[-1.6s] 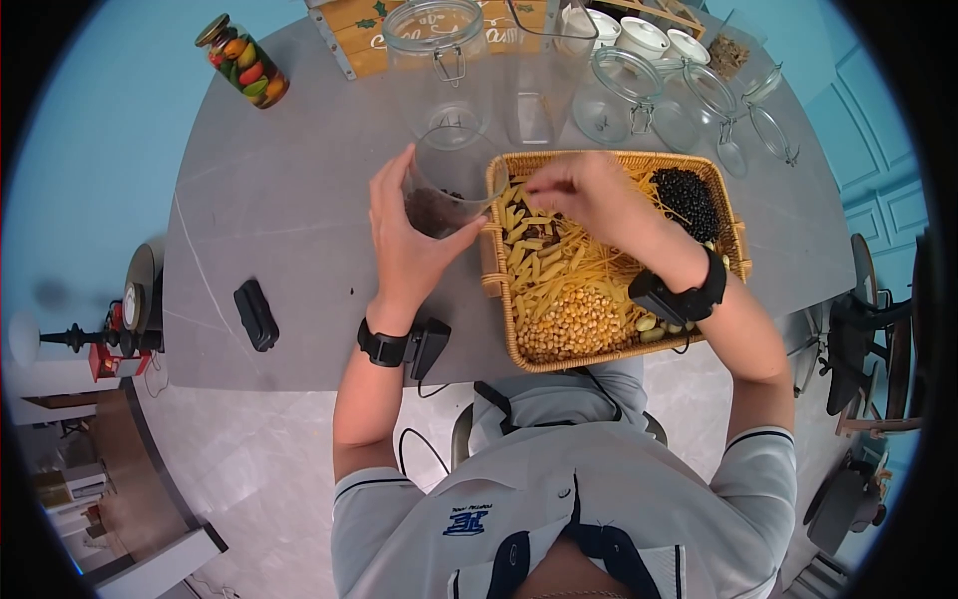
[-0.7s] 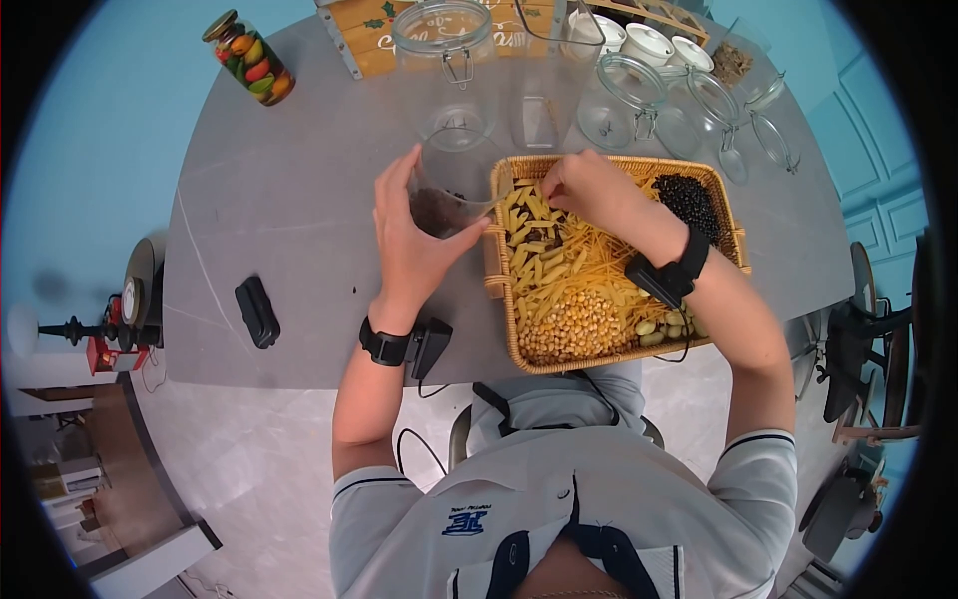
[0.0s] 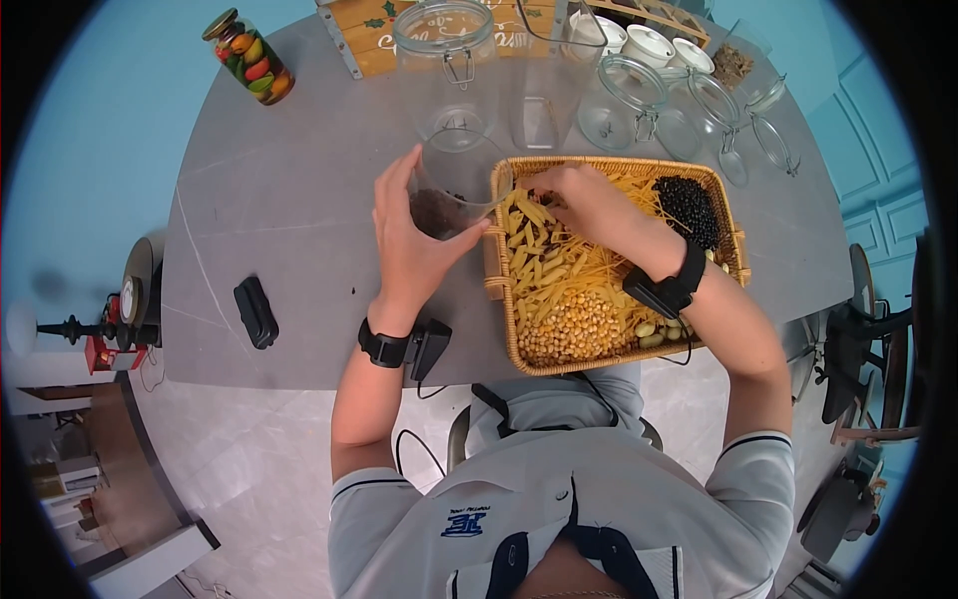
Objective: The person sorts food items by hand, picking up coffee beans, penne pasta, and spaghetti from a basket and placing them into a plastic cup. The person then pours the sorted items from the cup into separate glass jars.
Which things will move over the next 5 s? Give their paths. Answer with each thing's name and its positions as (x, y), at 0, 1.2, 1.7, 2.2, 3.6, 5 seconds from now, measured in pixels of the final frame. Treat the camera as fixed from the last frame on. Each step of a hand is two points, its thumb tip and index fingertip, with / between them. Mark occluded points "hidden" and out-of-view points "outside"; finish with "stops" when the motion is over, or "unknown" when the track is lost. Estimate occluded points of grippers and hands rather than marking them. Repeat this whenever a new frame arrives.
clear plastic cup: (457, 186) hidden (457, 187) (455, 185) (783, 124) (836, 260)
portion of coffee beans: (439, 214) hidden (440, 214) (440, 214) (778, 156) (816, 262)
pinch of coffee beans: hidden (537, 212) (535, 161) (455, 194) hidden hidden
right hand: (548, 210)/(528, 187) (534, 228)/(531, 213) (537, 174)/(533, 163) (469, 177)/(465, 159) (761, 116)/(808, 84) (839, 247)/(859, 232)

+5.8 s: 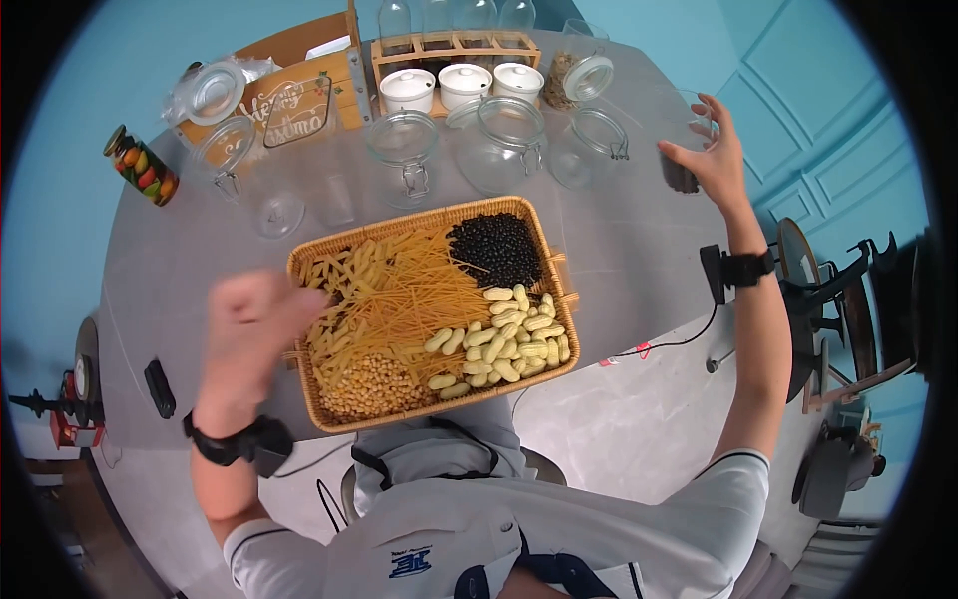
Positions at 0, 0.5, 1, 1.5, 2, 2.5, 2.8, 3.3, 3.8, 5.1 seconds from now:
clear plastic cup: (687, 142) (654, 118) (639, 115) (627, 114) (624, 110) (631, 105) (653, 106) (522, 120) (252, 281) (245, 277)
portion of coffee beans: (680, 172) (663, 137) (655, 133) (645, 132) (612, 134) (570, 171) stops
left hand: (315, 293)/(245, 328) (252, 263)/(233, 296) (259, 274)/(242, 303) (262, 277)/(242, 306) (265, 280)/(244, 307) (264, 280)/(246, 306) (267, 276)/(250, 304) (284, 294)/(269, 262) (281, 318)/(227, 249) (270, 308)/(213, 253)
right hand: (662, 144)/(701, 95) (646, 145)/(652, 83) (645, 147)/(634, 85) (644, 146)/(624, 85) (647, 141)/(611, 86) (647, 129)/(600, 83) (642, 112)/(671, 62) (505, 162)/(545, 83) (256, 307)/(257, 227) (306, 227)/(313, 219)

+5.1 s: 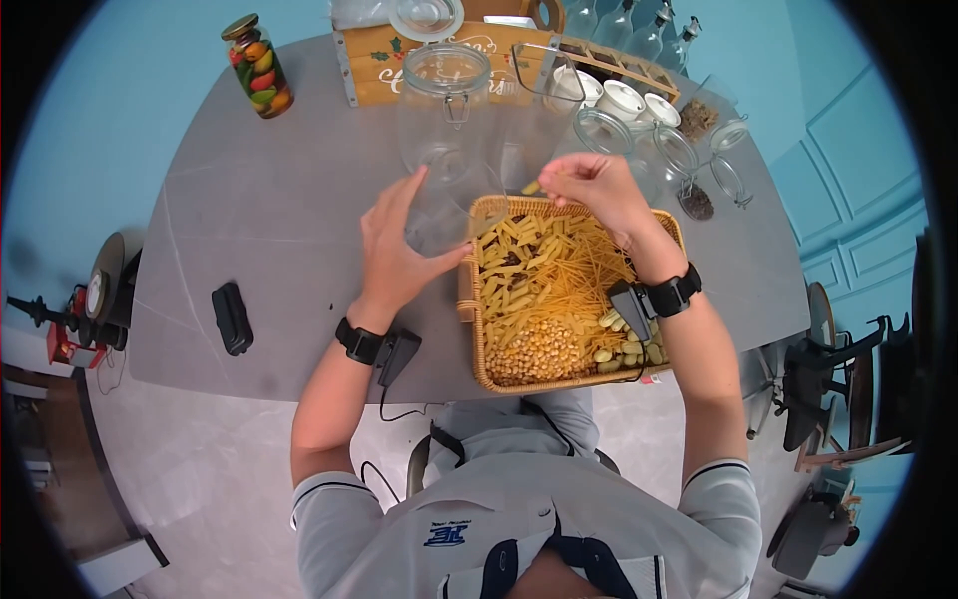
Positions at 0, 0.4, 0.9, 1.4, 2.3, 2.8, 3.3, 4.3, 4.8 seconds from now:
penne piece: (531, 187) (419, 233) (436, 241) (430, 238) (431, 233) hidden hidden hidden hidden
pinch of penne: hidden hidden hidden hidden hidden hidden (492, 242) (488, 193) (453, 235)
right hand: (542, 181)/(540, 176) (515, 173)/(507, 160) (498, 242)/(496, 218) (516, 217)/(513, 205) (471, 229)/(456, 218) (494, 248)/(487, 219) (482, 262)/(480, 226) (489, 207)/(482, 194) (476, 228)/(460, 217)

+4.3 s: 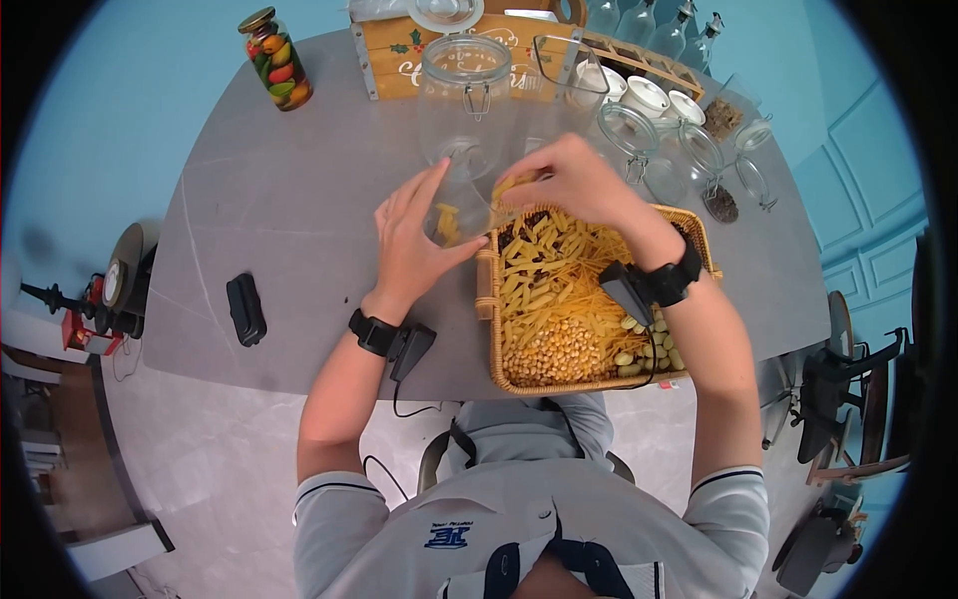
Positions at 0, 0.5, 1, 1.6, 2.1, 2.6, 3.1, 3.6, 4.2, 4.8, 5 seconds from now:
pinch of penne: (509, 186) (473, 228) hidden hidden hidden hidden hidden hidden hidden hidden hidden
pinch of penne: hidden hidden hidden (519, 258) (541, 227) (543, 156) (484, 207) hidden hidden hidden hidden
pinch of penne: hidden hidden hidden hidden hidden hidden hidden hidden (536, 231) (547, 220) (555, 208)
right hand: (511, 200)/(503, 187) (496, 222)/(480, 210) (519, 272)/(510, 238) (524, 271)/(511, 250) (540, 243)/(535, 222) (537, 157)/(532, 142) (489, 215)/(471, 194) (552, 200)/(548, 185) (540, 251)/(529, 217) (543, 227)/(540, 212) (548, 215)/(545, 209)

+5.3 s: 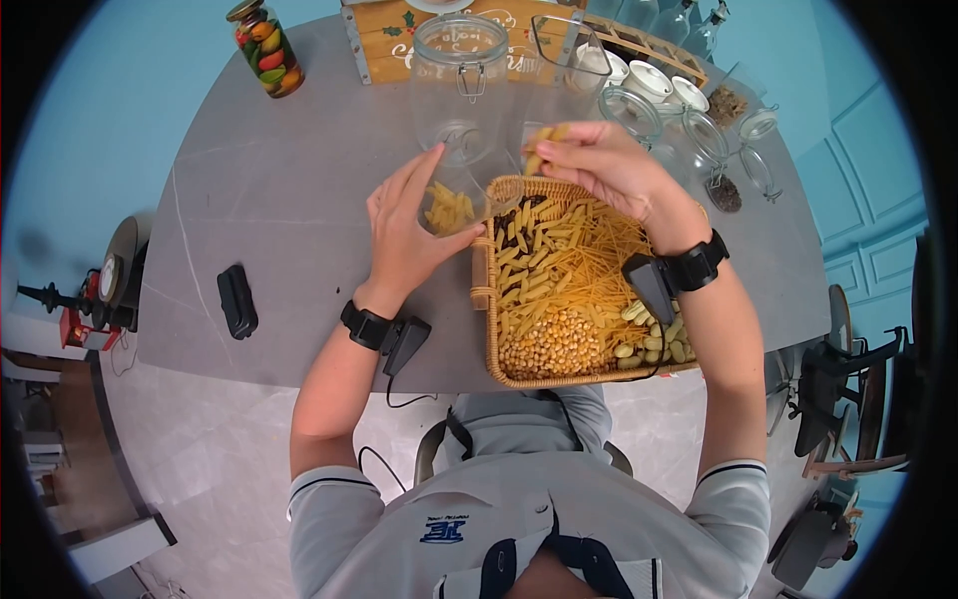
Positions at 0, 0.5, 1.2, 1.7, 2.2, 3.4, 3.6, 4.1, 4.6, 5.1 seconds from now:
pinch of penne: (542, 147) (471, 185) hidden hidden hidden hidden hidden hidden hidden hidden
pinch of penne: hidden hidden hidden (559, 217) (581, 200) (483, 171) hidden hidden hidden hidden
pinch of penne: hidden hidden hidden hidden hidden hidden hidden hidden (536, 249) (560, 206)
right hand: (536, 152)/(524, 149) (490, 184)/(469, 164) (576, 212)/(588, 208) (561, 226)/(560, 212) (575, 202)/(574, 196) (479, 179)/(475, 169) (479, 186)/(471, 175) (558, 259)/(545, 231) (538, 265)/(533, 239) (550, 217)/(549, 211)

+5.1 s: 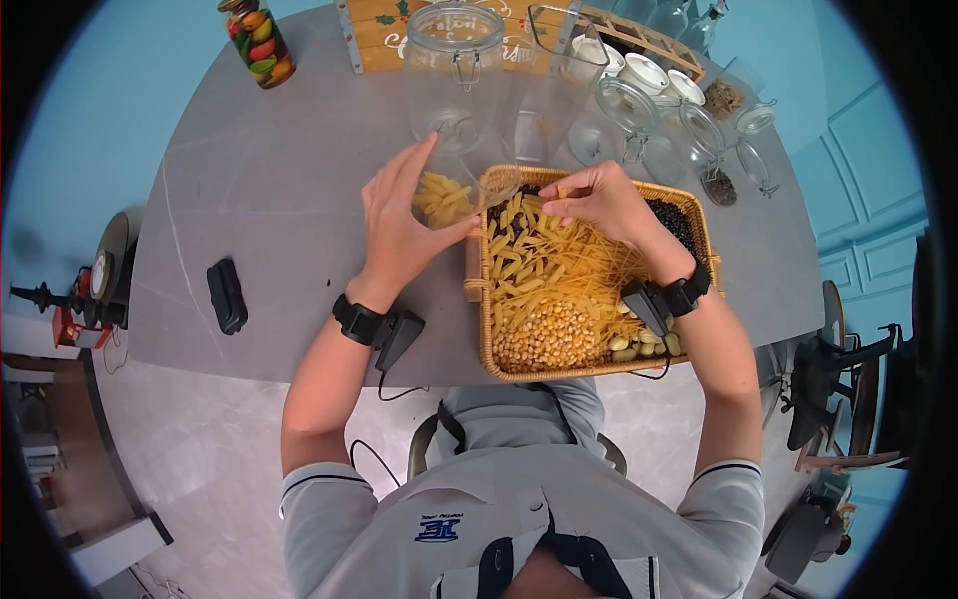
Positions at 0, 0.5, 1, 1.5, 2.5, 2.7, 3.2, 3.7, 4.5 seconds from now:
pinch of penne: (555, 196) (510, 142) hidden hidden hidden hidden hidden hidden hidden
pinch of penne: hidden hidden hidden hidden (533, 210) (536, 210) (483, 172) hidden hidden
right hand: (545, 208)/(544, 202) (503, 157)/(495, 142) (533, 173)/(530, 159) (529, 223)/(529, 199) (538, 226)/(529, 213) (536, 219)/(530, 212) (487, 162)/(485, 147) (523, 171)/(522, 157) (511, 223)/(503, 195)

